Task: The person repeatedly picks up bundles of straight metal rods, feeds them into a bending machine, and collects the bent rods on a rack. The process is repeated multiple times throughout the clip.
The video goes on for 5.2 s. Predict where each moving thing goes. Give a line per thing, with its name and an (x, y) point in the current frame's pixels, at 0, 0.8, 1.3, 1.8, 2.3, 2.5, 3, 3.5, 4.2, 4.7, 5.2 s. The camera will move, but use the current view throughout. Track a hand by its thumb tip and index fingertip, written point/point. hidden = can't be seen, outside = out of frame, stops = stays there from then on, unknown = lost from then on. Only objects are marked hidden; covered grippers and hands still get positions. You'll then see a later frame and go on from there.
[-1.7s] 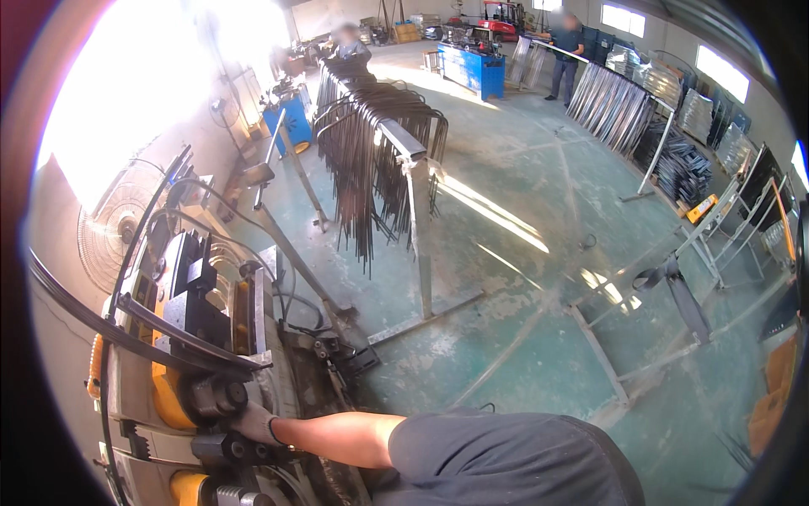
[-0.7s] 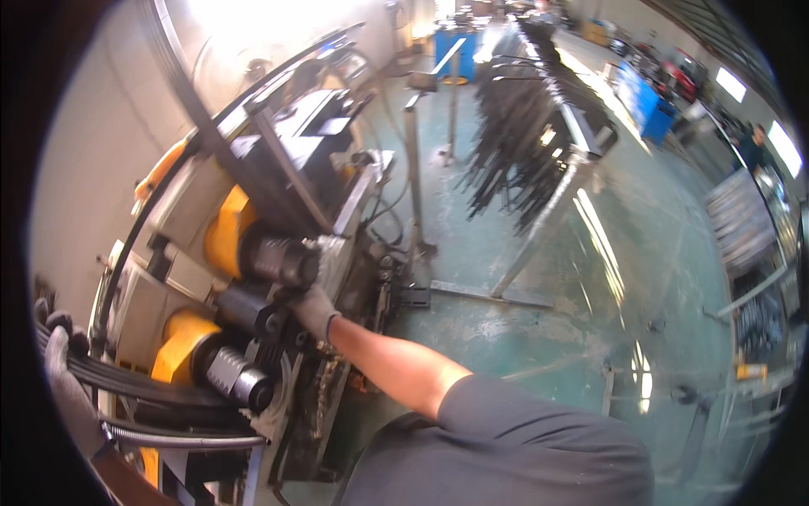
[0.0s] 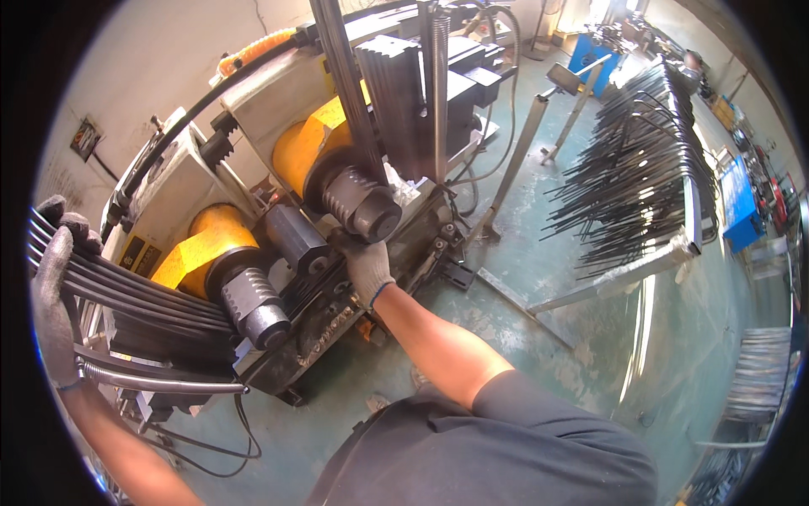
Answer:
bundle of dark metal rods: (322, 272) (320, 282) (617, 319) (682, 205) (678, 163) hidden hidden hidden hidden hidden hidden
right hand: (334, 236)/(335, 228) (337, 248)/(337, 235) (636, 297)/(632, 296) (688, 212)/(689, 208) (652, 233)/(658, 223) (585, 326)/(584, 320) (435, 387)/(435, 381) (366, 454)/(375, 452) outside outside outside

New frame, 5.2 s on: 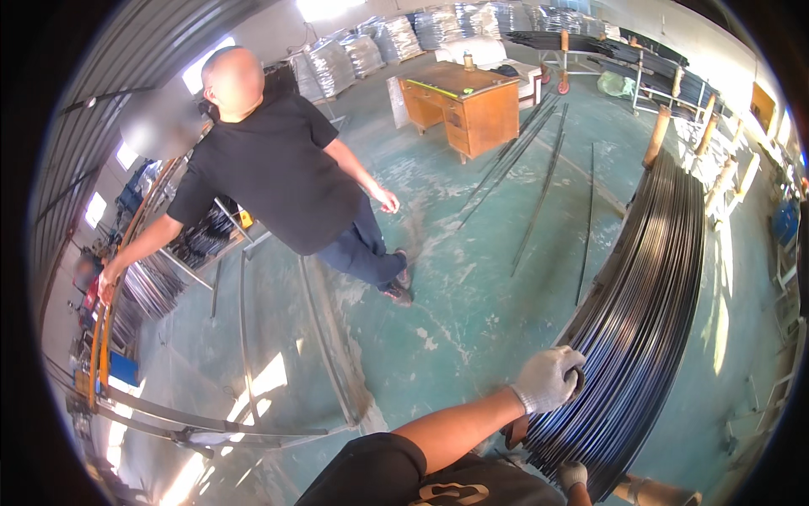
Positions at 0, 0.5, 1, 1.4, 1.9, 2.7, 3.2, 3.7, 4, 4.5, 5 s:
left hand: (573, 373)/(579, 362) (571, 371)/(578, 361) (570, 372)/(577, 361) (571, 371)/(579, 361) (573, 370)/(580, 361) (583, 409)/(587, 387) (581, 403)/(582, 389) (577, 397)/(587, 379) (573, 398)/(582, 381) (575, 393)/(580, 379) (575, 391)/(589, 379)
right hand: (556, 470)/(561, 465) (566, 461)/(568, 459) (559, 463)/(556, 468) (561, 462)/(558, 467) (561, 464)/(559, 468) (537, 463)/(534, 458) (540, 454)/(546, 450) (551, 416)/(571, 420) (543, 411)/(563, 414) (546, 417)/(565, 423) (541, 411)/(558, 422)

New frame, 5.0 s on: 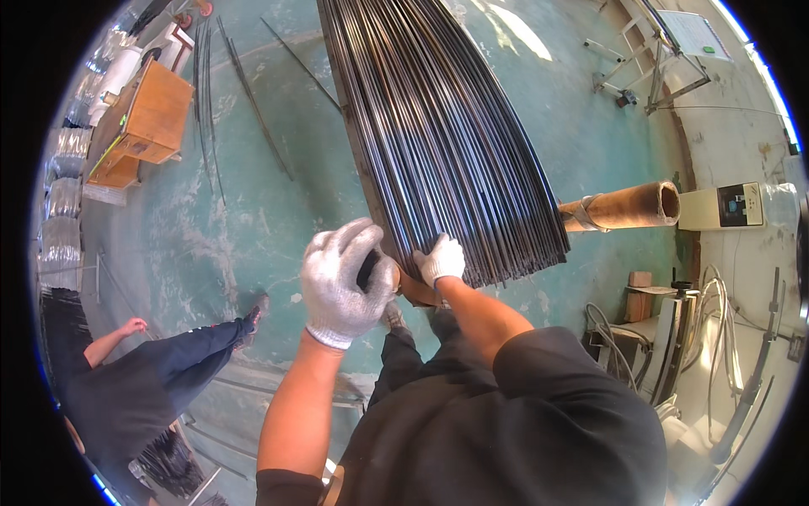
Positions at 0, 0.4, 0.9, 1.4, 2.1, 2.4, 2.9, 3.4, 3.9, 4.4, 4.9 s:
bundle of dark metal rods: hidden hidden (409, 140) (414, 136) (476, 204) (472, 276) (529, 401) (611, 491) (636, 503) (643, 503) outside
left hand: (379, 258)/(376, 232) (380, 258)/(376, 233) (377, 258)/(374, 231) (378, 256)/(375, 231) (413, 292)/(410, 274) (475, 327)/(474, 321) (536, 368)/(533, 375) (646, 466)/(648, 459) (707, 407)/(706, 405) (700, 406)/(693, 406) (702, 413)/(697, 415)
right hand: (417, 253)/(443, 241) (423, 251)/(441, 245) (430, 247)/(438, 246) (435, 241)/(432, 243) (521, 376)/(531, 379) (538, 491)/(541, 492) outside outside outside outside outside

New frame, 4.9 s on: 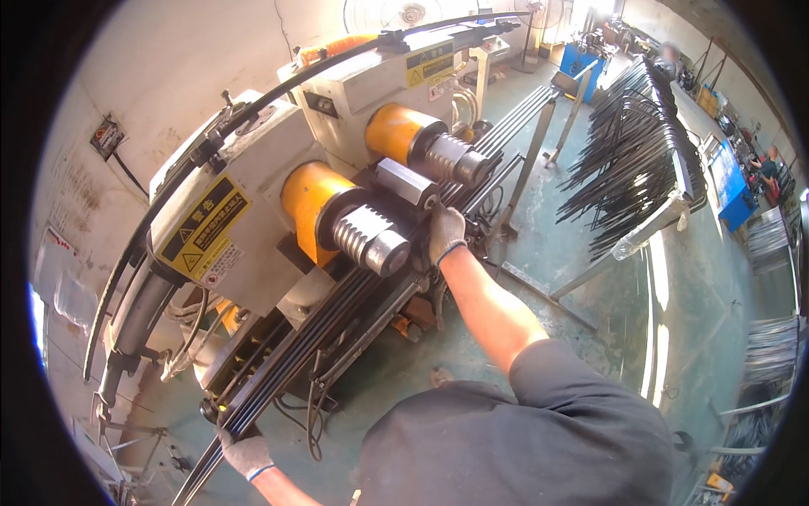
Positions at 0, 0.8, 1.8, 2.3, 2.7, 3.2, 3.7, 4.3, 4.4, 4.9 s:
bundle of dark metal rods: (407, 240) (414, 237) (374, 265) (379, 270) (445, 213) (459, 246) (435, 234) (424, 210) (419, 213) (429, 213)
left hand: (215, 424)/(224, 411) (221, 412)/(228, 398) (191, 472)/(190, 465) (184, 486)/(188, 476) (180, 494)/(187, 478) (333, 411)/(336, 406) (310, 387)/(316, 383) (239, 415)/(249, 398) (229, 420)/(235, 403) (137, 428)/(134, 402)
right hand: (426, 201)/(423, 209) (434, 199)/(430, 221) (496, 363)/(497, 374) (473, 383)/(479, 386) (437, 374)/(447, 376) (474, 328)/(480, 327) (474, 328)/(483, 328) (469, 213)/(459, 217) (464, 203)/(449, 211) (441, 187)/(432, 190)

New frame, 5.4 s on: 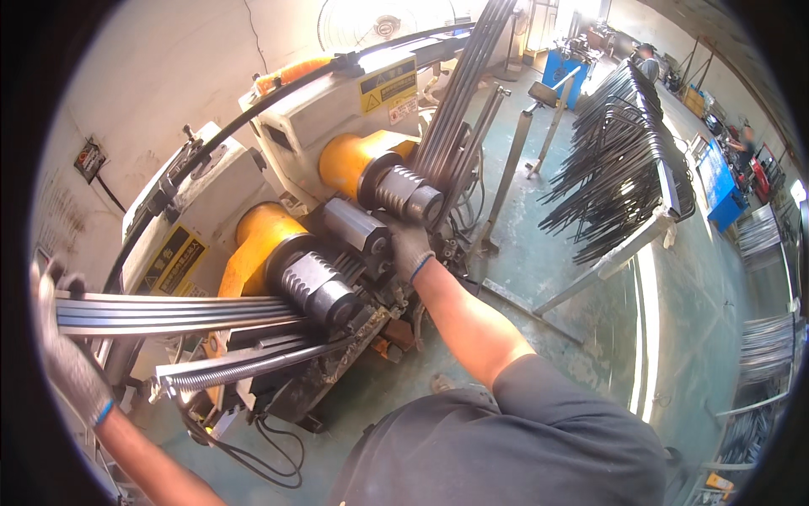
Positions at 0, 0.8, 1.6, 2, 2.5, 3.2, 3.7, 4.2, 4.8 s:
bundle of dark metal rods: (383, 262) (382, 264) (383, 259) (377, 261) (380, 262) (380, 260) (380, 263) (540, 301) (679, 194)
left hand: (47, 291)/(48, 271) (174, 124)/(162, 105) (165, 101)/(156, 89) (150, 101)/(143, 89) (154, 165)/(154, 148) (146, 182)/(139, 172) (143, 185)/(140, 179) unknown
right hand: (375, 215)/(374, 208) (376, 216)/(375, 211) (376, 221)/(374, 212) (373, 223)/(372, 214) (379, 233)/(374, 228) (375, 236)/(376, 230) (374, 233)/(373, 231) (539, 269)/(535, 274) (678, 194)/(681, 194)

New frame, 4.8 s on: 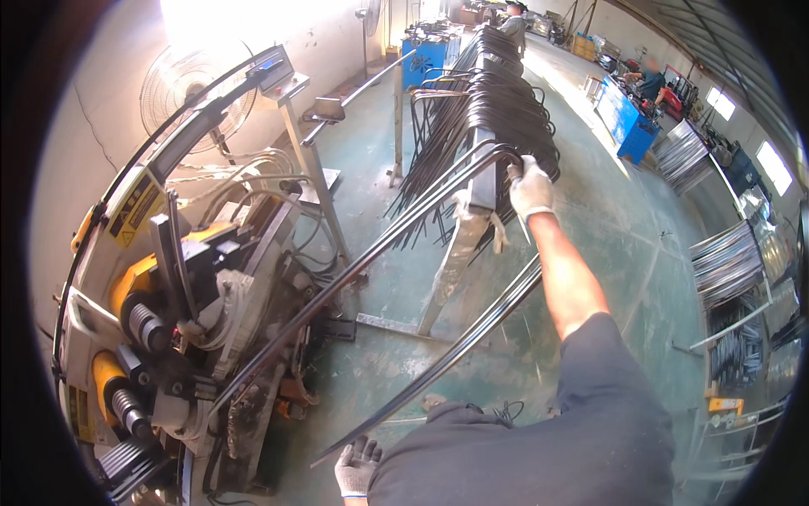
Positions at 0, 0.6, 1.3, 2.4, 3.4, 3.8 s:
bundle of dark metal rods: (521, 164) (490, 116) hidden hidden hidden hidden
left hand: (346, 446)/(352, 438) (377, 469)/(369, 466) outside unknown
right hand: (516, 166)/(524, 163) (487, 140)/(497, 129) (324, 466)/(320, 459) unknown

